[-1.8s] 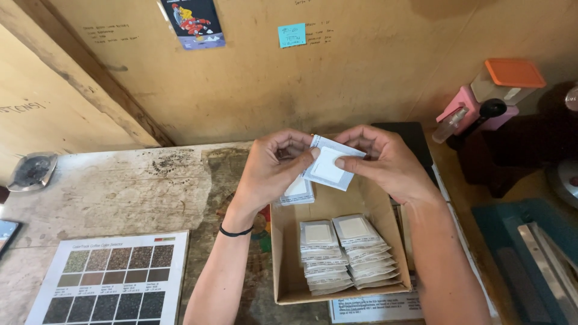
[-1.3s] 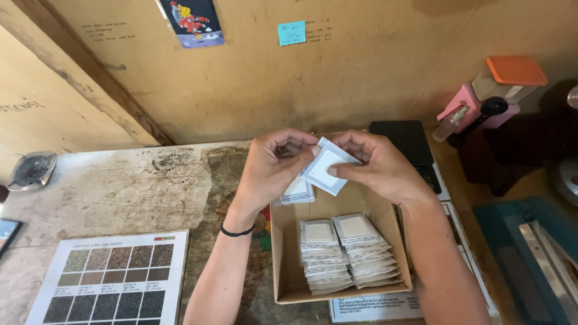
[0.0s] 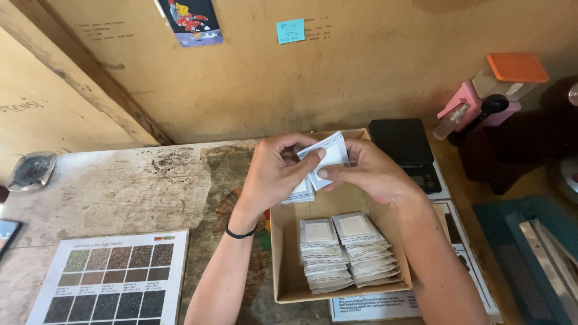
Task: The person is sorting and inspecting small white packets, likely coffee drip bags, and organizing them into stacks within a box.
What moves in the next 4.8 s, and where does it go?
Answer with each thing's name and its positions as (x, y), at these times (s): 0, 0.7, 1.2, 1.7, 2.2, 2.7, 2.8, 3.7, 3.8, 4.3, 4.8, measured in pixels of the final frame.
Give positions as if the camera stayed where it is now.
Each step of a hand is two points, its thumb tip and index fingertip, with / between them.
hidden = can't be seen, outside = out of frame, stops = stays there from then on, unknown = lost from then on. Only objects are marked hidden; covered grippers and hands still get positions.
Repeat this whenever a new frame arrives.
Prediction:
white drip coffee packet: (326, 161) (309, 156) (277, 176) (286, 174) (279, 181) (278, 175) (278, 176) (278, 173) (276, 172) (278, 170) (284, 163)
left hand: (321, 154)/(325, 146) (305, 167)/(298, 136) (287, 191)/(291, 193) (290, 190)/(290, 181) (281, 186)/(286, 181) (283, 192)/(285, 184) (284, 194)/(285, 183) (286, 193)/(283, 183) (286, 194)/(284, 184) (289, 197)/(287, 187) (311, 223)/(308, 217)
right hand: (319, 176)/(317, 161) (327, 151)/(329, 142) (298, 173)/(298, 160) (307, 169)/(298, 157) (301, 201)/(299, 177) (298, 200)/(295, 170) (299, 201)/(296, 174) (298, 196)/(293, 167) (297, 195)/(296, 164) (304, 184)/(308, 169) (320, 244)/(317, 226)

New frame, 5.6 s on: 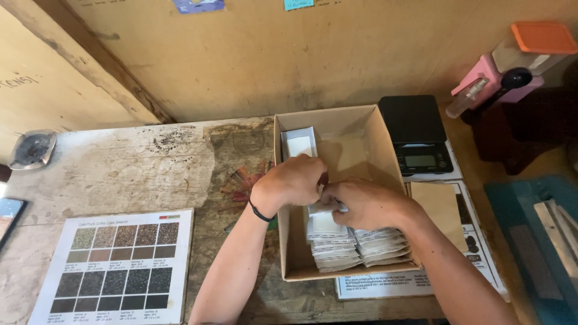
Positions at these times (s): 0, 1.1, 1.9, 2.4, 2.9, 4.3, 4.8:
white drip coffee packet: (326, 211) (336, 161) (345, 161) (345, 157) (341, 156) (339, 165) (337, 160)
left hand: (311, 190)/(310, 194) (328, 163)/(330, 155) (344, 170)/(333, 169) (346, 158)/(338, 158) (341, 136)/(343, 141) (341, 158)/(332, 162) (328, 160)/(323, 158)
right hand: (336, 217)/(331, 207) (348, 177)/(351, 162) (348, 156)/(348, 144) (352, 151)/(351, 148) (351, 147)/(350, 145) (347, 165)/(352, 161) (340, 165)/(342, 153)

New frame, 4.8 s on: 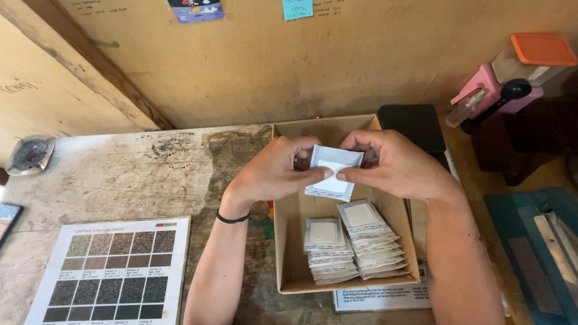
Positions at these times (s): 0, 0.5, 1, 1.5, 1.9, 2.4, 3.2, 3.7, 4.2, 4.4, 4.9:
white drip coffee packet: (333, 172) (321, 148) (302, 146) (294, 149) (290, 148) (294, 150) (295, 152) (289, 153) stops
left hand: (324, 172)/(320, 170) (320, 155)/(320, 130) (291, 147)/(292, 123) (294, 176)/(300, 159) (291, 178)/(297, 160) (289, 166)/(298, 150) (288, 172)/(304, 153) (296, 176)/(309, 160) (319, 212)/(315, 201) (322, 208)/(316, 200) (315, 194)/(312, 198)
right hand: (337, 177)/(339, 165) (334, 153)/(334, 122) (319, 145)/(331, 129) (303, 150)/(307, 140) (306, 158)/(306, 143) (313, 162)/(307, 144) (322, 162)/(316, 147) (322, 195)/(320, 194) (322, 251)/(319, 228) (322, 248)/(323, 228) (327, 228)/(330, 233)

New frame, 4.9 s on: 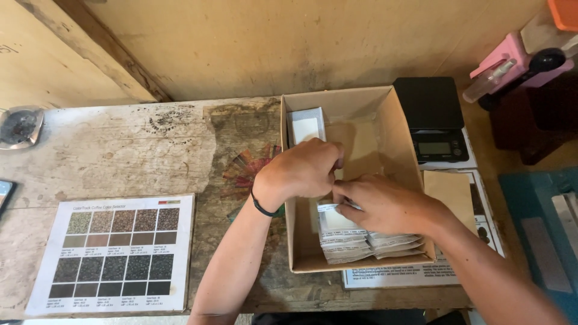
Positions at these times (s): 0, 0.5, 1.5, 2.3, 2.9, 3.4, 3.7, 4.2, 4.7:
white drip coffee packet: (336, 217) (337, 215) (353, 137) (354, 146) (353, 140) (353, 141) (352, 141) (347, 136) (349, 135)
left hand: (332, 172)/(328, 176) (327, 165)/(325, 172) (354, 165)/(347, 137) (362, 137)/(356, 116) (357, 131)/(357, 117) (354, 124)/(357, 120) (348, 119)/(352, 119) (349, 111)/(354, 115) (352, 111)/(364, 105)
right hand: (344, 208)/(346, 213) (341, 206)/(345, 208) (359, 145)/(360, 128) (358, 143)/(362, 142) (366, 131)/(361, 126) (363, 129)/(360, 125) (356, 136)/(354, 129) (347, 139)/(353, 127) (339, 144)/(342, 136)

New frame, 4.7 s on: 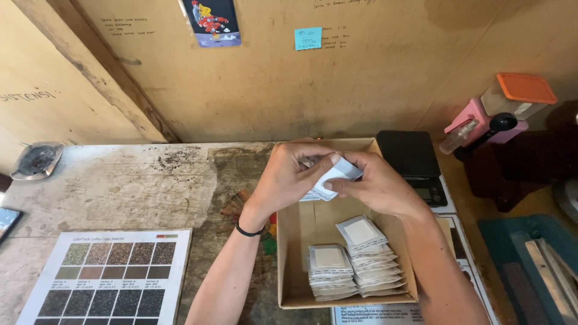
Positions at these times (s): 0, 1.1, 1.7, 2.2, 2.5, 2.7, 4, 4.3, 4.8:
white drip coffee packet: (334, 178) (322, 175) (310, 176) (298, 170) (294, 169) stops
left hand: (334, 158)/(343, 154) (314, 176)/(310, 172) (297, 180)/(294, 164) (292, 179)/(293, 168) (302, 192)/(305, 184) (303, 191)/(305, 185) (317, 210)/(319, 202) stops
right hand: (325, 185)/(328, 178) (325, 180)/(330, 172) (322, 176)/(335, 162) (311, 176)/(315, 166) (316, 175)/(308, 165) (319, 176)/(307, 166) (344, 246)/(350, 229) (347, 234)/(356, 231) (345, 223)/(349, 225)

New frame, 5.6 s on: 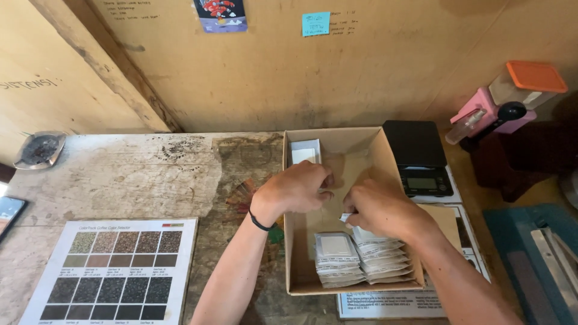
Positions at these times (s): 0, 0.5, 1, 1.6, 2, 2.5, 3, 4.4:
white drip coffee packet: (358, 219) (359, 215) (343, 188) (335, 176) (339, 162) (338, 166) (337, 167) (346, 161)
left hand: (328, 197)/(325, 186) (329, 196)/(323, 186) (336, 203)/(331, 190) (320, 182)/(316, 176) (334, 164)/(331, 150) (334, 158)/(338, 147) (337, 157)/(342, 148) (340, 157)/(326, 160)
right hand: (351, 221)/(354, 220) (357, 210)/(360, 218) (346, 176)/(338, 183) (344, 185)/(352, 184) (345, 164)/(347, 160) (345, 160)/(345, 152) (348, 161)/(347, 156) (346, 167)/(350, 160)

